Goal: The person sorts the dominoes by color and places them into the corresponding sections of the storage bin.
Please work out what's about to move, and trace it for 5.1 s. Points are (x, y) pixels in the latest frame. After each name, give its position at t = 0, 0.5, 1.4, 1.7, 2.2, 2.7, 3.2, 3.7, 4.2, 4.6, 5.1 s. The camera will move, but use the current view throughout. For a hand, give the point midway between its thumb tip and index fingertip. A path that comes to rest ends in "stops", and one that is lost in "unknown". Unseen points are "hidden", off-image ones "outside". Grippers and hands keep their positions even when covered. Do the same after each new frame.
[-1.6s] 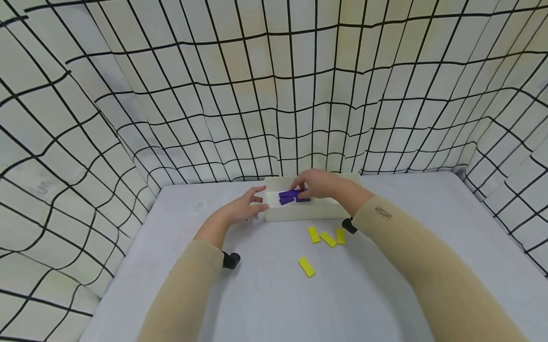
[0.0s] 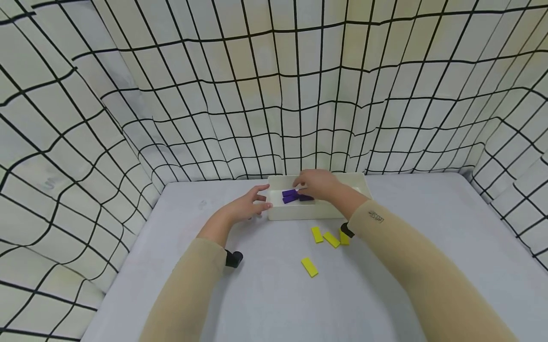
yellow domino: (359, 225) (359, 225) (359, 225) (360, 225) (358, 228) (361, 231) (362, 232) (361, 221) (352, 199) (343, 193) (334, 196)
right hand: (286, 191) (295, 192) (339, 221) (348, 226) (346, 230) (346, 233) (350, 233) (347, 223) (337, 201) (328, 194) (321, 196)

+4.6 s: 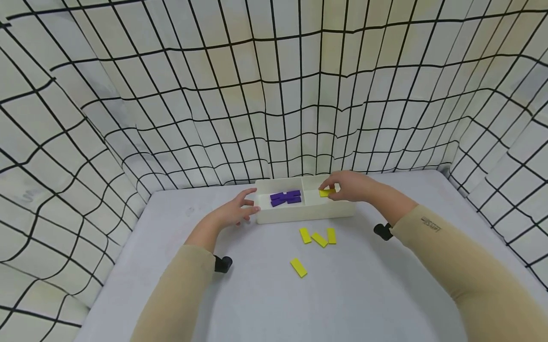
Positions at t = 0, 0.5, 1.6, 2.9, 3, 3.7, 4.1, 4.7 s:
yellow domino: (327, 193) (319, 197) stops
right hand: (314, 195) (308, 198) (303, 198) (323, 211) (324, 213) (320, 236) (319, 239) (323, 240)

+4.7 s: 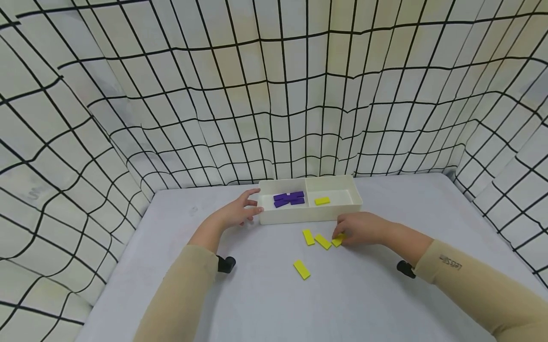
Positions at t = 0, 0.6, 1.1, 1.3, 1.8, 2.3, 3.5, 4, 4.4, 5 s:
yellow domino: (338, 239) (339, 239) (342, 224) (343, 215) (342, 199) stops
right hand: (327, 242) (328, 241) (331, 227) (331, 217) (330, 202) (327, 198) (325, 199) (325, 196) (331, 197) (325, 215)

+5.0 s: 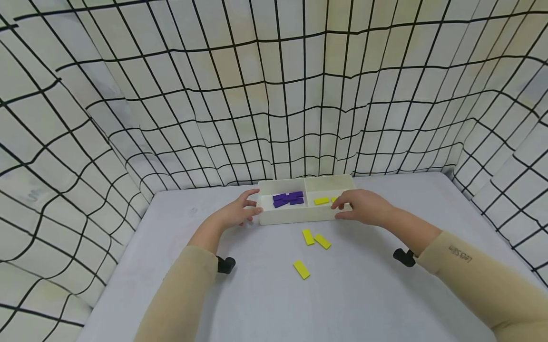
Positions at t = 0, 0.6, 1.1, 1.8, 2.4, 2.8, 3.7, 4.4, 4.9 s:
yellow domino: (323, 241) (323, 241) (321, 241) (322, 240) (326, 232) (332, 216) (334, 192) stops
right hand: (324, 215) (313, 235) (307, 241) (310, 241) (313, 233) (320, 217) (321, 194) stops

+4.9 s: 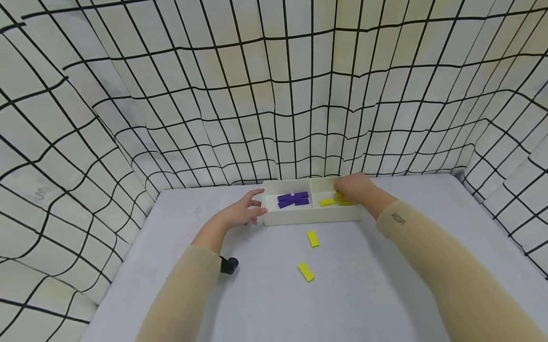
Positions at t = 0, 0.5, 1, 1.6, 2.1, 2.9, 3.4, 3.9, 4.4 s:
right hand: (331, 195) (327, 193) (325, 192) (331, 198) (329, 210) (313, 235) (298, 238) (298, 239) (303, 238)

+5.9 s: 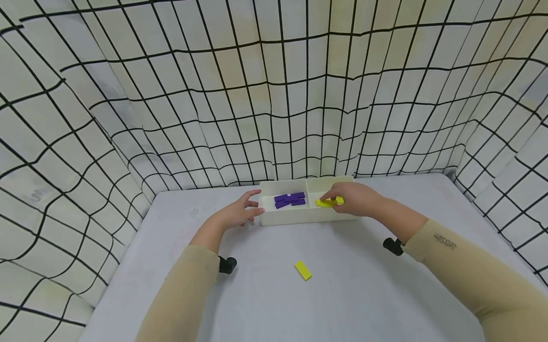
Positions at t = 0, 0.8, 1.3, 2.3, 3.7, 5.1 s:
right hand: (316, 205) (314, 197) (313, 198) (311, 197) (310, 229) (288, 272)

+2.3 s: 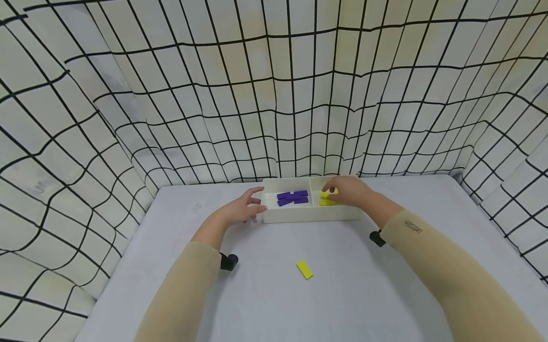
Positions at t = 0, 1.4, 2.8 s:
right hand: (314, 196) (313, 228) (290, 270)

